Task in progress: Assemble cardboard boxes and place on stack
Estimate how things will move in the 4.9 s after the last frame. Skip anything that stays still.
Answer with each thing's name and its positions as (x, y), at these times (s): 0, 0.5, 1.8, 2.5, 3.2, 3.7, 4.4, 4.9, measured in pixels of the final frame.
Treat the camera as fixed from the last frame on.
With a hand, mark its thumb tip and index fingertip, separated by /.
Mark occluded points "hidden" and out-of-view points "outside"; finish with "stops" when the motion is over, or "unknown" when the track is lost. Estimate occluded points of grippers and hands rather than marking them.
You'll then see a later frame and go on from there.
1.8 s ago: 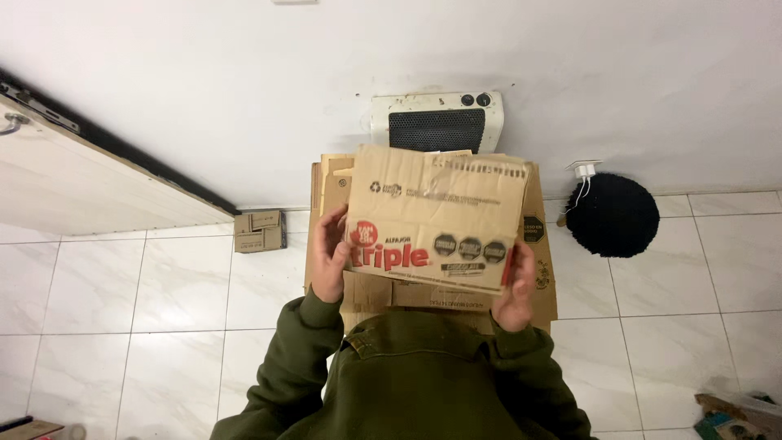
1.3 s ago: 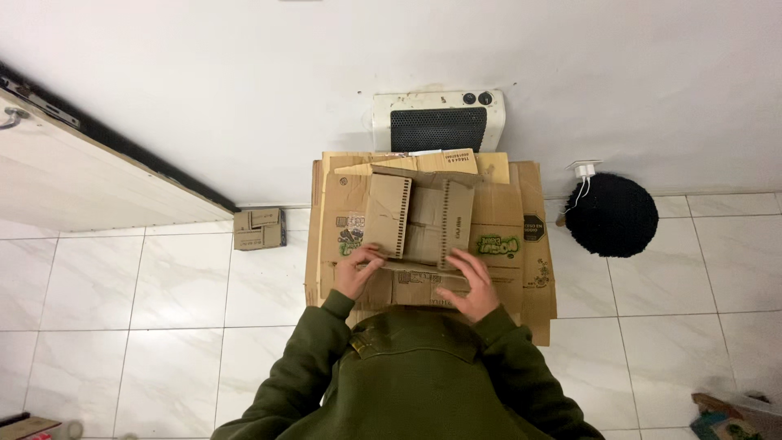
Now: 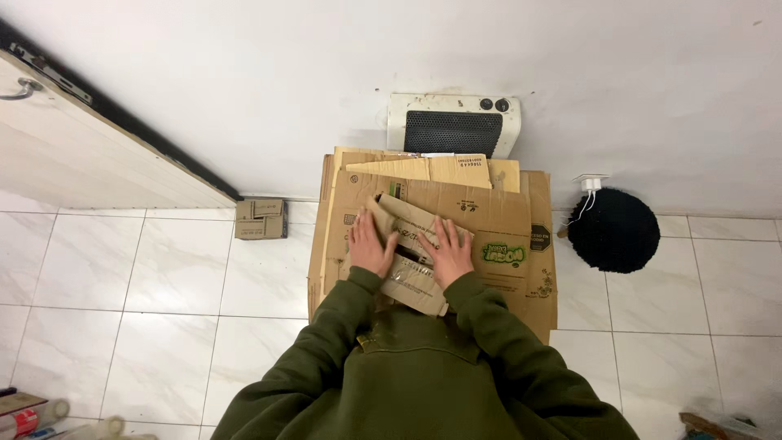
small brown box with red Triple logo: (413, 253) (417, 254) (431, 254) (439, 252) (439, 253) (435, 246) (332, 263) (217, 287)
left hand: (394, 231)/(374, 209) (402, 226)/(390, 188) (414, 259)/(405, 252) (429, 215)/(418, 203) (431, 236)/(430, 217) (406, 256)/(386, 245) (303, 286)/(295, 281) (194, 304)/(195, 302)
right hand: (437, 260)/(419, 233) (421, 303)/(464, 268) (420, 229)/(446, 184) (437, 227)/(446, 198) (476, 238)/(484, 223) (467, 252)/(472, 246) (368, 277)/(379, 260) (246, 303)/(276, 285)

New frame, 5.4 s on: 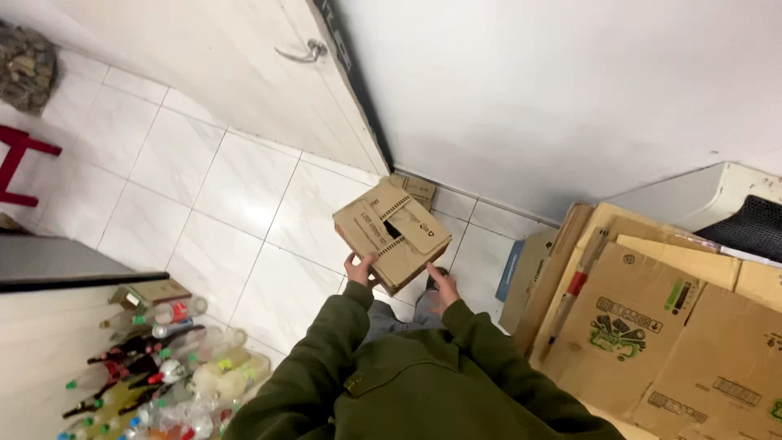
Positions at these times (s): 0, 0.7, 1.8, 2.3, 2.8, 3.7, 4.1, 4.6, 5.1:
small brown box with red Triple logo: (391, 233) (384, 208) (408, 194) (406, 191) (415, 187) stops
long brown box with green logos: (678, 354) (678, 354) (678, 354) (678, 354) (678, 354) (678, 354) (678, 354) (678, 354) (662, 338)
left hand: (382, 247)/(354, 249) (362, 204)/(357, 202) (386, 202)/(380, 199) (382, 203)/(373, 205) (358, 236)/(350, 242) (354, 250)/(344, 246) (449, 339)/(445, 326) (524, 323)/(521, 314) (572, 323)/(555, 301)
right hand: (422, 258)/(444, 270) (401, 219)/(417, 223) (415, 211)/(429, 221) (411, 215)/(428, 228) (383, 246)/(403, 254) (423, 342)/(424, 342) (464, 428)/(465, 423) (577, 438)/(581, 435) outside

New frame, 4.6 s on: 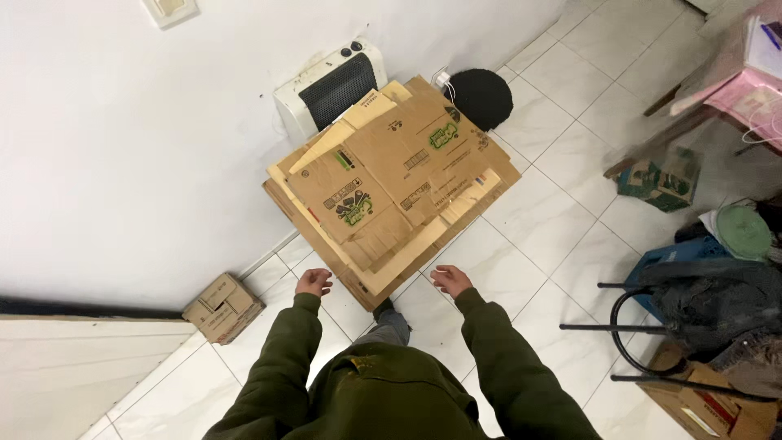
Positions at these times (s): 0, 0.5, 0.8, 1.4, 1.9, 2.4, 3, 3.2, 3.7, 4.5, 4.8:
long brown box with green logos: (391, 178) (405, 170) (404, 168) (416, 126) (416, 115) (415, 67) (405, 92) (399, 110) (410, 94) (403, 106) (408, 97)
left hand: (333, 268)/(330, 267) (350, 235)/(335, 238) (347, 234)/(333, 240) (305, 229)/(298, 224) (298, 203)/(302, 198) (376, 165)/(346, 184) (337, 192)/(334, 204) (343, 192)/(336, 204) (353, 169)/(326, 160) (405, 120)/(362, 98) (385, 103)/(356, 101)
right hand: (430, 272)/(438, 268) (458, 186)/(472, 180) (460, 142)/(480, 136) (488, 72)/(465, 81) (493, 50)/(456, 75) (467, 45)/(453, 45) (478, 62)/(463, 42) (453, 56)/(446, 25) (415, 105)/(411, 93) (442, 47)/outside (439, 56)/(415, 25)

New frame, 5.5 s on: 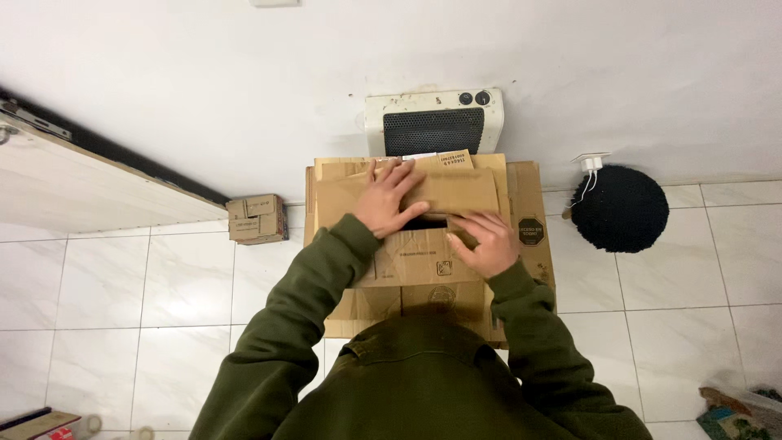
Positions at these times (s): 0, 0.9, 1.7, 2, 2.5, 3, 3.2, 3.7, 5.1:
long brown box with green logos: (413, 227) (404, 233) (395, 228) (404, 243) (401, 251) (401, 243) (399, 239) (399, 251) (420, 232)
left hand: (425, 196)/(416, 174) (356, 215)/(344, 181) (413, 304)/(395, 303) (453, 309)/(447, 327) (446, 282)/(449, 235) (475, 233)/(465, 212) (480, 231)/(475, 220) (378, 192)/(380, 186) (336, 243)/(329, 221)
right hand: (456, 230)/(454, 219) (447, 288)/(484, 256) (462, 236)/(459, 195) (445, 225)/(458, 194) (487, 248)/(493, 227) (484, 256)/(497, 240) (467, 250)/(481, 233) (518, 251)/(510, 245) (499, 247)/(516, 219)

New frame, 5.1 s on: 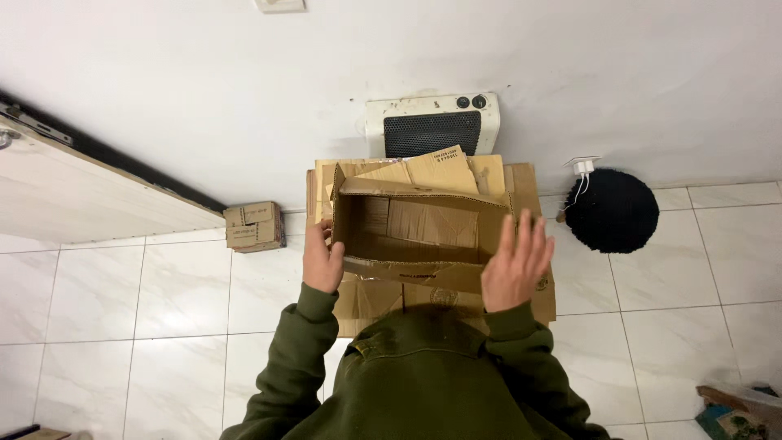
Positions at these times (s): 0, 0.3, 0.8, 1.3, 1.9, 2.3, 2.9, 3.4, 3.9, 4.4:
long brown box with green logos: (419, 232) (415, 235) (411, 238) (421, 237) (420, 232) (418, 239) (426, 243) (431, 232) (450, 241) (400, 236)
left hand: (337, 244)/(330, 222) (329, 250)/(324, 227) (406, 238)/(378, 219) (427, 204)/(403, 187) (437, 188)/(402, 189) (382, 265)/(386, 201) (374, 286)/(354, 235) (386, 299)/(369, 250) (419, 348)/(402, 286) (414, 327)/(397, 301)
right hand: (497, 245)/(513, 216) (446, 233)/(455, 208) (451, 259)/(458, 240) (502, 241)/(504, 216) (445, 267)/(443, 250) (462, 264)/(498, 234) (451, 272)/(471, 249) (469, 270)/(494, 235) (515, 297)/(517, 212) (450, 236)/(427, 174)

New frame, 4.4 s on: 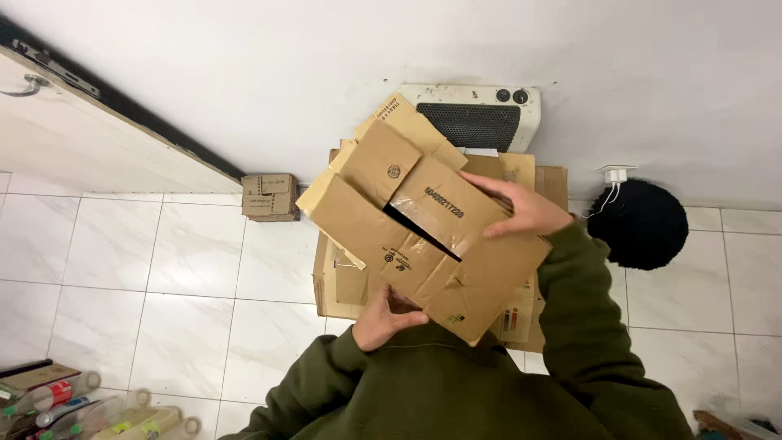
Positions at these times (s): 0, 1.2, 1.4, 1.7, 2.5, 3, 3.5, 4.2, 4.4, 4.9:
long brown box with green logos: (425, 232) (433, 247) (430, 247) (431, 249) (424, 262) (438, 264) (439, 267) (458, 274) (453, 273) (431, 276)
flattened pale yellow Meta box: (379, 134) (379, 134) (379, 134) (379, 134) (376, 175) (383, 171) (383, 180) (443, 191) (435, 186) (435, 186)
left hand: (428, 325)/(413, 295) (486, 235)/(485, 216) (496, 222)/(486, 214) (497, 258)/(506, 236) (327, 205)/(304, 196) (379, 212)/(377, 199) (334, 212)/(301, 206) (392, 205)/(390, 180) (386, 198)/(384, 187) (358, 229)/(356, 211)
right hand: (480, 241)/(461, 172) (512, 245)/(517, 226) (496, 256)/(516, 226) (501, 260)/(503, 250) (505, 253)/(507, 246) (501, 261)/(522, 259) (502, 264)/(525, 264) (527, 281)/(537, 283) (516, 283)/(534, 278) (506, 269)/(514, 258)

